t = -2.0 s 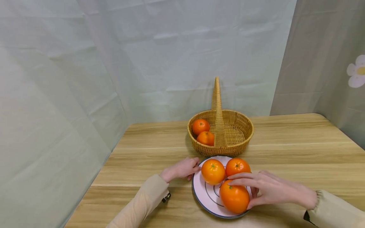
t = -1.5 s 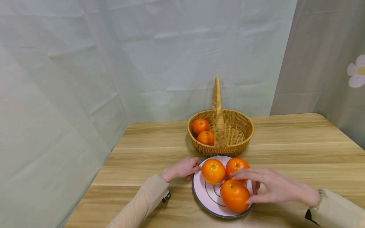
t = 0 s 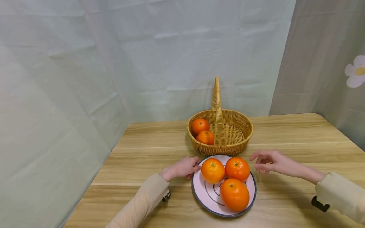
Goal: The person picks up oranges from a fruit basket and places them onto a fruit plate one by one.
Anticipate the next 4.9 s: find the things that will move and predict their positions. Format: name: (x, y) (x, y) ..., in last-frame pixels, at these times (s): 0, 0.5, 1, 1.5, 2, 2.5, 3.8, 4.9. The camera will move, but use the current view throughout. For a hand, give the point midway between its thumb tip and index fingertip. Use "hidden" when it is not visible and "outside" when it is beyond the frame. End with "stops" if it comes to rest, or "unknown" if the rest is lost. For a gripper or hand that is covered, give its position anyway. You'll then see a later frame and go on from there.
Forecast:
left hand: (193, 169) (193, 169) (193, 167) (185, 150) (187, 135) (194, 129) (203, 135) (206, 138)
right hand: (248, 164) (247, 171) (244, 176) stops

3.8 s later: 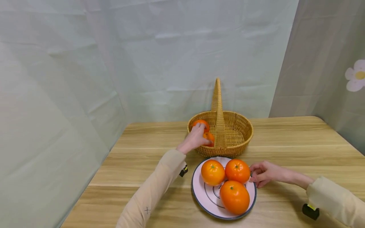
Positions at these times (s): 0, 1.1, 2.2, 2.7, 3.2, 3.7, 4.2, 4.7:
orange: (207, 140) (208, 138) (202, 131) (198, 130) (195, 130) (195, 137) (197, 149) (201, 162)
left hand: (203, 136) (205, 139) (199, 128) (193, 126) (191, 127) (191, 134) (193, 146) (198, 159)

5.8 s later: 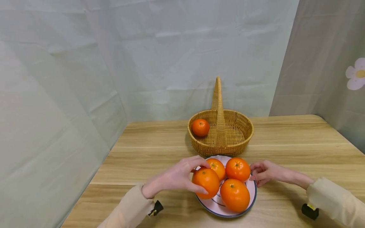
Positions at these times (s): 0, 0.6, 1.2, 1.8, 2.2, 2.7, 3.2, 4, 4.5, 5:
orange: (205, 183) (208, 192) stops
left hand: (203, 182) (205, 193) (206, 195) (207, 194) (208, 194) (208, 192) (204, 171) (200, 154) (196, 144) (192, 136)

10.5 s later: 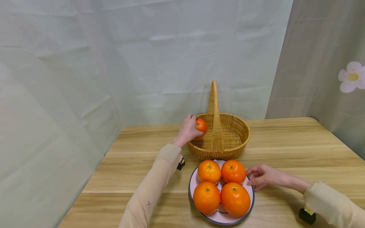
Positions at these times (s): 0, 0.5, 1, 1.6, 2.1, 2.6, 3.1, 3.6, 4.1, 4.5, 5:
reddish orange: (199, 127) (196, 125) (197, 126) (198, 129) (201, 133) (206, 139) (211, 148) (215, 156) (219, 165) (221, 170) (222, 173)
left hand: (194, 126) (192, 125) (192, 126) (194, 128) (198, 132) (203, 138) (208, 147) (213, 156) (218, 164) (219, 169) (220, 171)

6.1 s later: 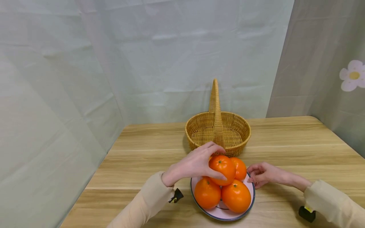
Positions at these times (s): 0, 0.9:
left hand: (220, 166) (209, 149)

